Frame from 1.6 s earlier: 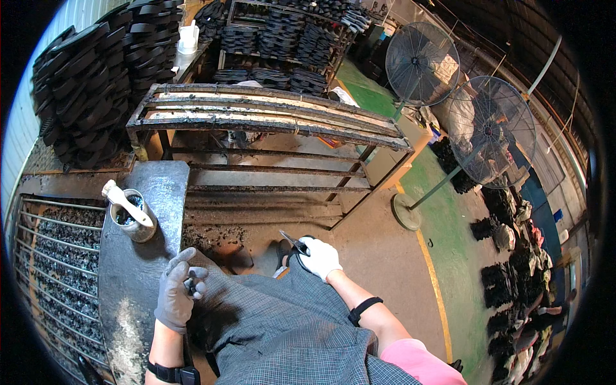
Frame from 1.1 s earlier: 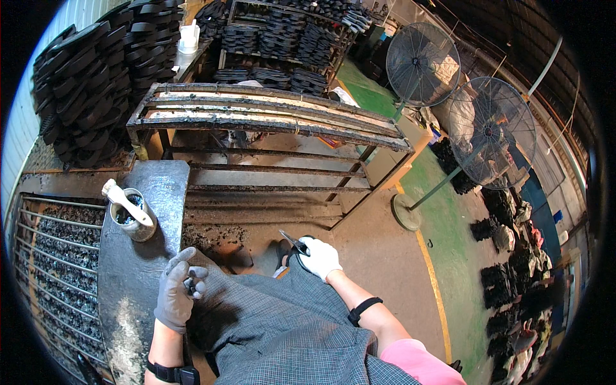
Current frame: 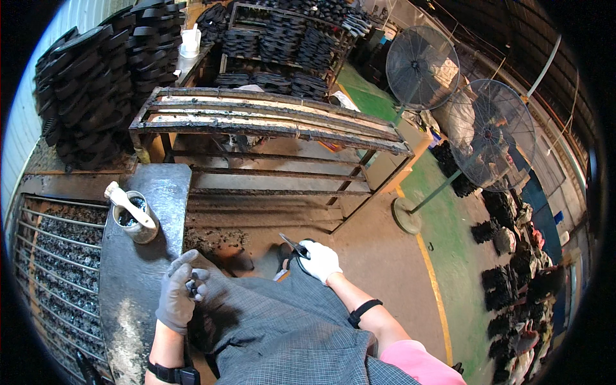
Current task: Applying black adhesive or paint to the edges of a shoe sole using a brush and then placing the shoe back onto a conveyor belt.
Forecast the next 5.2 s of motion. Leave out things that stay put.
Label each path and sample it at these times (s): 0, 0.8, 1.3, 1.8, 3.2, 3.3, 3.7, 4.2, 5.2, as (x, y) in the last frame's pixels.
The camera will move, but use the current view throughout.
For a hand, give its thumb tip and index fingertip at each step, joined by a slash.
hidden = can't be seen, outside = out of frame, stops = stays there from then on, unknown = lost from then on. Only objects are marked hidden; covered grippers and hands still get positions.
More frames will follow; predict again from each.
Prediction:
black-handled scissors: (298, 248) (298, 249) (297, 249) (300, 239) (264, 233) (269, 231) (253, 235) (247, 247) (273, 306)
glossy black shoe with white underside: (87, 368) (87, 368) (87, 368) (87, 368) (87, 368) (87, 368) hidden outside (215, 331)
left hand: (185, 265)/(192, 254) (186, 265)/(193, 254) (184, 265)/(192, 255) (190, 262)/(200, 250) (158, 338)/(125, 318) (110, 340)/(77, 330) (91, 363)/(67, 356) (162, 354)/(144, 322) (195, 320)/(203, 310)
right hand: (300, 256)/(301, 246) (300, 256)/(301, 246) (300, 256)/(300, 246) (303, 251)/(304, 236) (270, 237)/(263, 224) (275, 237)/(269, 223) (259, 240)/(252, 227) (253, 253)/(244, 255) (284, 319)/(267, 311)

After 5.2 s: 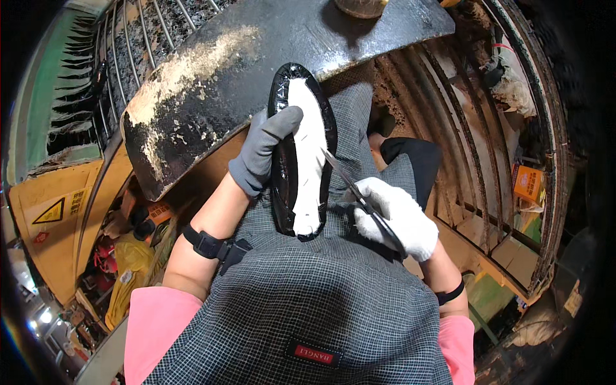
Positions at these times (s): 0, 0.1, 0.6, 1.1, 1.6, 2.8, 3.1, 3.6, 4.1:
black-handled scissors: (364, 200) (362, 188) (359, 155) (348, 185) (307, 60) (280, 50) stops
glossy black shoe with white underside: (304, 152) (302, 145) (308, 143) (312, 141) (270, 121) (291, 95) (288, 110) (287, 109) (284, 106)
left hand: (294, 111)/(312, 114) (293, 109)/(311, 112) (293, 103)/(318, 105) (296, 106)/(314, 105) (333, 170)/(250, 73) (312, 121)/(311, 62) (309, 130)/(317, 79) (315, 131)/(326, 82) (312, 124)/(320, 72)
right hand: (351, 221)/(352, 193) (351, 205)/(350, 194) (339, 163)/(338, 165) (347, 188)/(347, 177) (325, 71)/(323, 44) (378, 5)/outside outside outside outside

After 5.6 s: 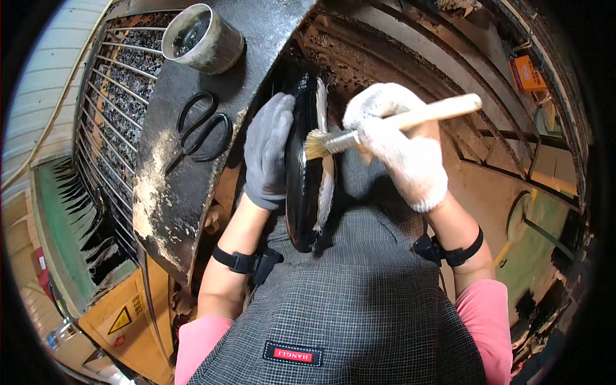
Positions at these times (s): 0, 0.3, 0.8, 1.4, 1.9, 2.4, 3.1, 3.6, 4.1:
wooden-handled paintbrush: (390, 125) (439, 216) (456, 88) outside (429, 106) (434, 109) (457, 100) (442, 37) hidden
glossy black shoe with white underside: (308, 166) (320, 143) (310, 125) (318, 132) (324, 136) (333, 122) (332, 124) (354, 126) (374, 73)
left hand: (307, 139)/(292, 109) (316, 121)/(309, 70) (306, 176)/(302, 117) (305, 174)/(310, 106) (296, 121)/(325, 98) (300, 87)/(344, 87) (300, 92)/(346, 86) (316, 109)/(354, 109) (384, 58)/(376, 51)
right hand: (357, 129)/(365, 124) (404, 250)/(416, 221) (455, 75)/(434, 76) outside (383, 110)/(380, 131) (389, 121)/(391, 118) (420, 116)/(418, 106) (422, 25)/(420, 19) unknown

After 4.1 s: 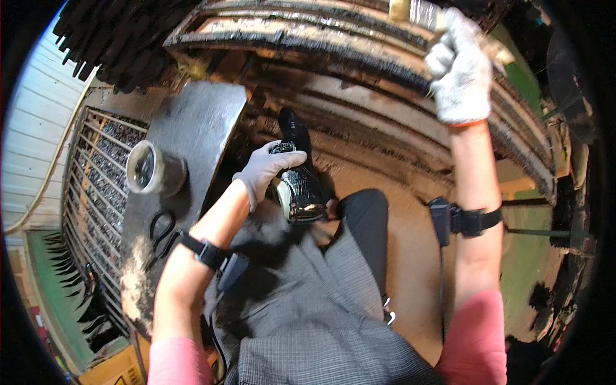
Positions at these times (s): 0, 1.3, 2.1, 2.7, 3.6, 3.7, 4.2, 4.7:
black-handled scissors: (160, 239) (160, 239) (163, 245) (201, 254) (220, 254) (218, 251) (266, 299) (255, 302)
wooden-handled paintbrush: (448, 24) (146, 152) (156, 162) stops
glossy black shoe with white underside: (90, 286) (90, 286) (102, 278) (150, 336) (220, 306) (222, 305) (214, 305) (216, 304)
left hand: (303, 157)/(299, 148) (170, 294)/(161, 281) (107, 279)/(97, 271) (144, 341)/(151, 306) (204, 273)/(221, 265) (211, 273)/(226, 266) (203, 297)/(213, 278) (191, 290)/(208, 271)
right hand: (451, 25)/(444, 19) (150, 152)/(125, 154) (179, 242)/(158, 240) (219, 264)/(197, 247) (243, 260)/(221, 242) (239, 256)/(221, 240) (268, 317)/(267, 305) (258, 310)/(256, 304)

